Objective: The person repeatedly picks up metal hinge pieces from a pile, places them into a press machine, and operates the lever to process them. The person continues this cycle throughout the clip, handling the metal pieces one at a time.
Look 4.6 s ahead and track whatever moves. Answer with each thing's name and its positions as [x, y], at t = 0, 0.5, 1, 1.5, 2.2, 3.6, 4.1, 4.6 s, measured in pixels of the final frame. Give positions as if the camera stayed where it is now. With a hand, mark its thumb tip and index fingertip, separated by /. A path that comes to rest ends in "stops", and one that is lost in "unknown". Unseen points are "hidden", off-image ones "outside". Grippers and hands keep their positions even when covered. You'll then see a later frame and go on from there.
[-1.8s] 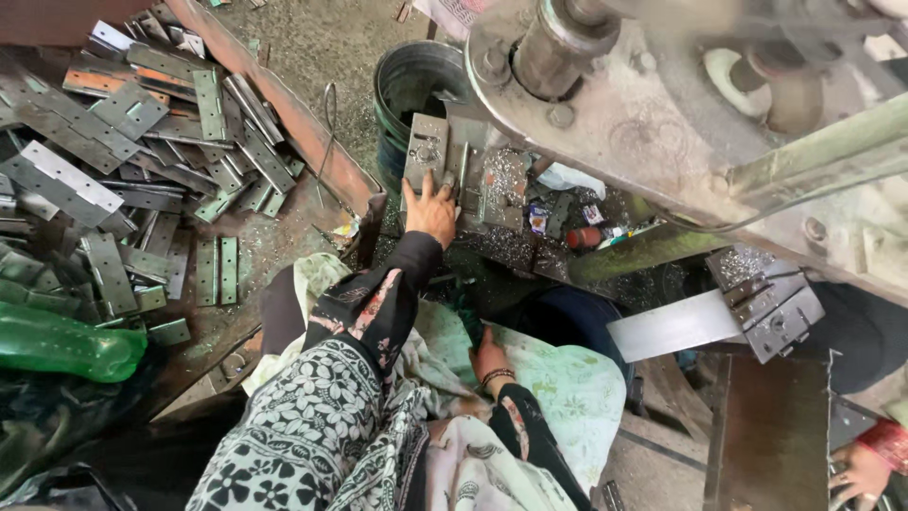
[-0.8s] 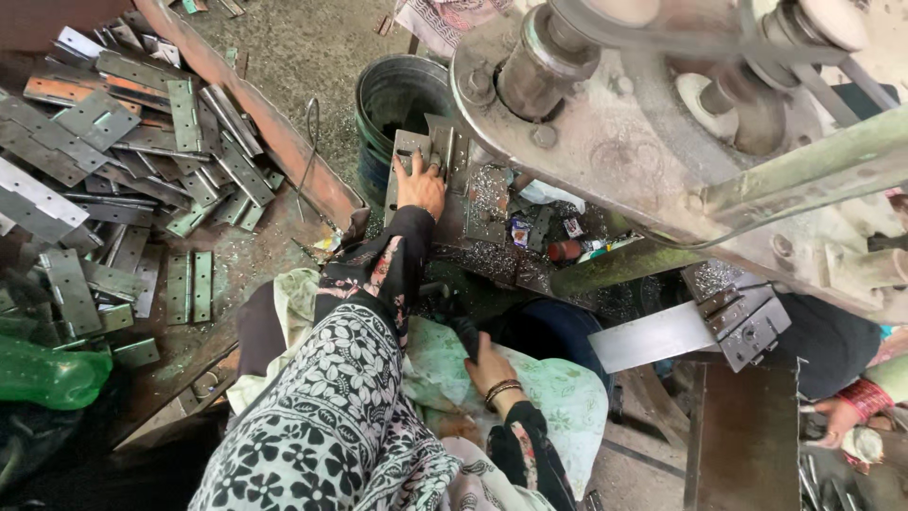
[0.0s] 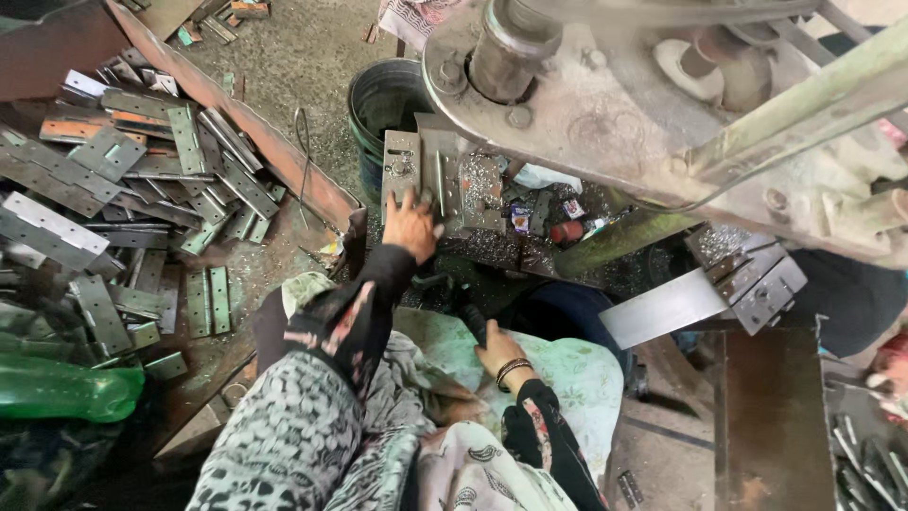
steel butt hinge: [440, 185] [440, 209] [464, 240] [445, 216] [444, 202] [443, 186] [448, 165] [444, 152]
left hand: [437, 228]/[428, 215] [429, 246]/[432, 227] [437, 229]/[436, 217] [436, 227]/[424, 198] [445, 241]/[434, 227] [442, 217]/[433, 214] [445, 199]/[440, 194] [444, 182]/[437, 174]
right hand: [477, 348]/[491, 331] [476, 344]/[491, 325] [481, 270]/[493, 254] [467, 252]/[468, 232] [472, 347]/[482, 316] [462, 348]/[481, 314] [468, 349]/[486, 319] [486, 347]/[498, 321]

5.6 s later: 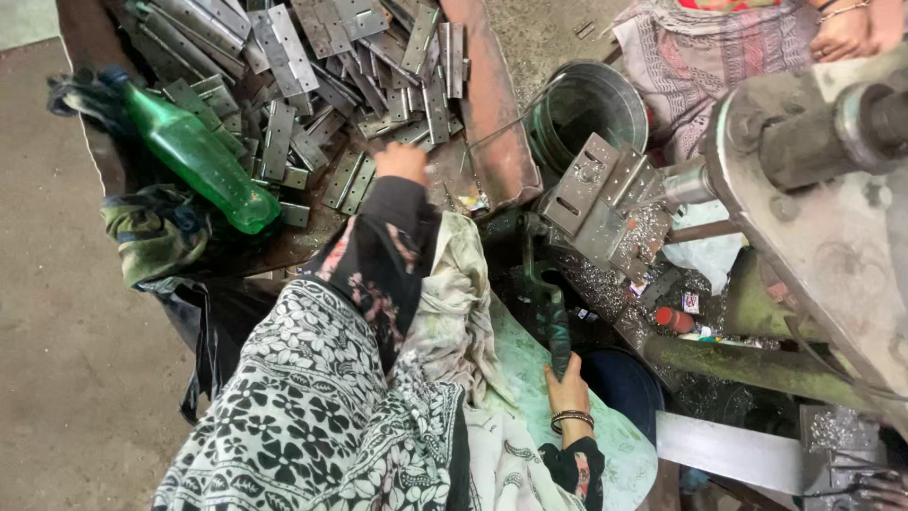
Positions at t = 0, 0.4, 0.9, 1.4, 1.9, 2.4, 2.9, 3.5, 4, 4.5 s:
steel butt hinge: [349, 182] [360, 180] [406, 156] [580, 226] [590, 229] [592, 225] [597, 223] [605, 205] [606, 202] [617, 193]
dark green press lever handle: [559, 345] [563, 345] [548, 341] [534, 337] [535, 340] [525, 344] [521, 343] [531, 343] [533, 342] [521, 346]
left hand: [423, 175]/[418, 164] [359, 191]/[338, 169] [394, 157]/[373, 126] [551, 222]/[558, 189] [555, 255]/[564, 231] [554, 256]/[560, 231] [566, 254]/[560, 233] [572, 231]/[566, 219] [573, 227]/[572, 216] [588, 216]/[585, 205]
right hand: [548, 368]/[568, 353] [553, 374]/[572, 360] [537, 367]/[559, 352] [521, 359]/[546, 345] [522, 356]/[546, 348] [513, 353]/[538, 346] [510, 353]/[540, 338] [519, 358]/[543, 346] [521, 365]/[544, 352] [508, 357]/[536, 345]

